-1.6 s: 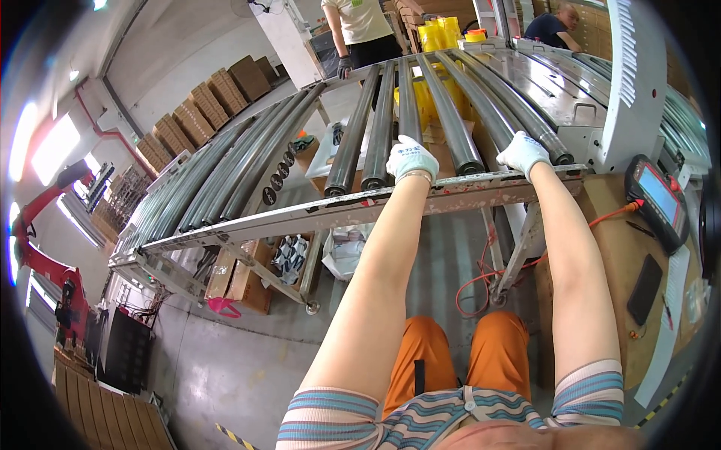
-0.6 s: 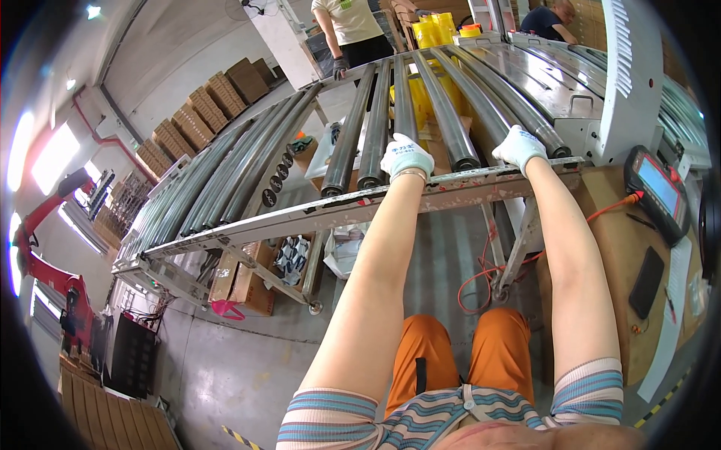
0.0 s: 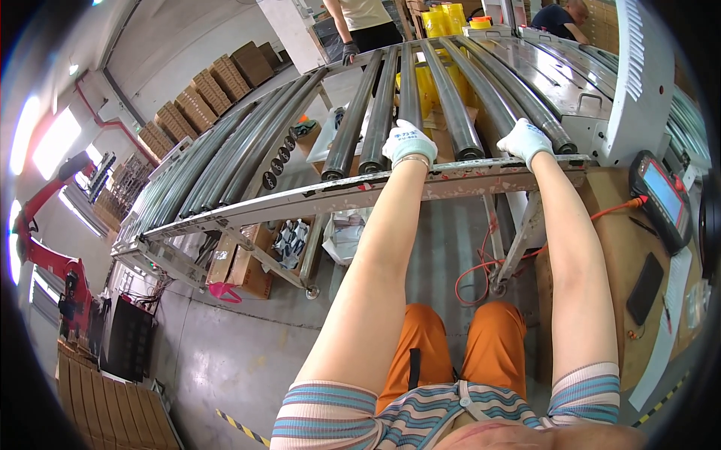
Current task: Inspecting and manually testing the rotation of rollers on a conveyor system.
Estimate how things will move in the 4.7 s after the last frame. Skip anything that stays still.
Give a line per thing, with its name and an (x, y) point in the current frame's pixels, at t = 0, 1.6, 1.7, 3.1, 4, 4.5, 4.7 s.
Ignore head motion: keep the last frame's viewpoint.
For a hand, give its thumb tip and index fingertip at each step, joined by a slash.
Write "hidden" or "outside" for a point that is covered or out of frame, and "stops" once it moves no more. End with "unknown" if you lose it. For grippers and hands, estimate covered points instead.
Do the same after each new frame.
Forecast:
left hand: (425, 144)/(395, 123) (419, 128)/(414, 129) (419, 136)/(405, 127) (430, 141)/(419, 123) (421, 141)/(398, 128) stops

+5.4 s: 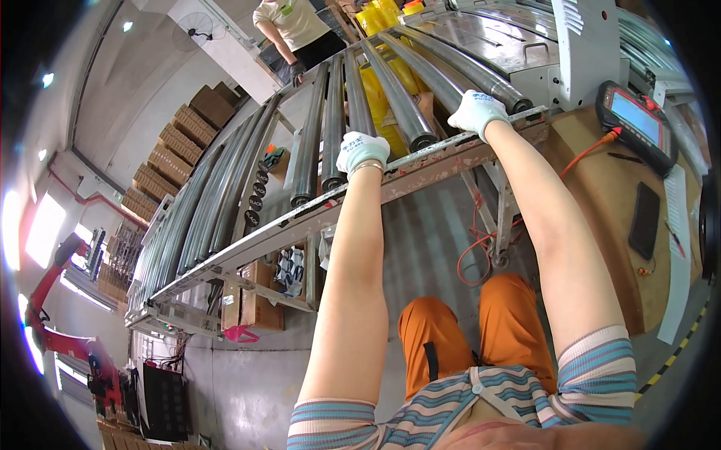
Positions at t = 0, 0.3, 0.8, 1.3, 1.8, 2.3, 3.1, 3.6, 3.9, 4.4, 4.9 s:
left hand: (372, 139)/(352, 140) (375, 142)/(353, 142) (375, 141)/(356, 144) (376, 138)/(355, 141) (397, 143)/(395, 111) (401, 145)/(404, 109) (389, 144)/(374, 124) (381, 142)/(360, 126) (381, 140)/(360, 128) (374, 137)/(352, 135) (376, 142)/(344, 141)
right hand: (460, 119)/(469, 113) (460, 120)/(468, 114) (461, 120)/(468, 114) (457, 117)/(468, 111) (457, 113)/(466, 109) (457, 115)/(467, 95) (504, 99)/(509, 85) (506, 100)/(511, 80) (506, 105)/(514, 86) (505, 104)/(509, 99) (502, 103)/(505, 98)

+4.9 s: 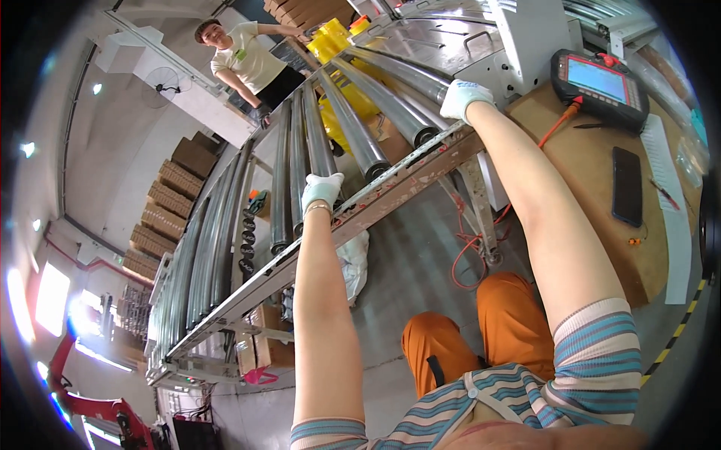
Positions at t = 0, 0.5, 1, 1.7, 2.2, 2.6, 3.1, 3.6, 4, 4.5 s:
left hand: (339, 176)/(311, 181) (322, 187)/(298, 177) (242, 280)/(232, 286) (220, 299)/(213, 300) (227, 302)/(214, 302) (218, 294)/(216, 299) (230, 274)/(222, 284) (284, 218)/(266, 224) (290, 229)/(267, 228) (291, 226)/(267, 227)
right hand: (452, 107)/(456, 101) (450, 107)/(451, 103) (454, 109)/(457, 100) (459, 106)/(475, 94) (458, 106)/(478, 89) (460, 107)/(476, 89) (457, 108)/(462, 99) (452, 110)/(453, 103) stops

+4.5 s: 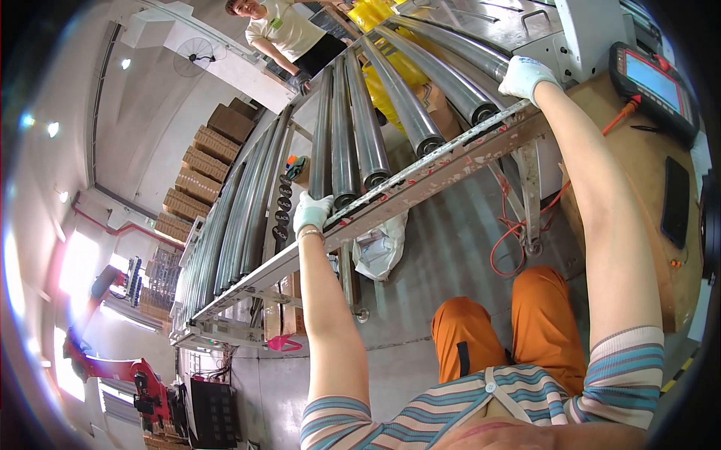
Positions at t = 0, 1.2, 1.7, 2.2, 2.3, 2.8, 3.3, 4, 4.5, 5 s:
right hand: (511, 88)/(513, 79) (511, 89)/(512, 79) (511, 87)/(515, 76) (512, 85)/(519, 74) (511, 84)/(518, 74) (504, 74)/(518, 64) (507, 60)/(525, 45) (508, 61)/(524, 48) (505, 68)/(520, 53) (506, 68)/(514, 63)

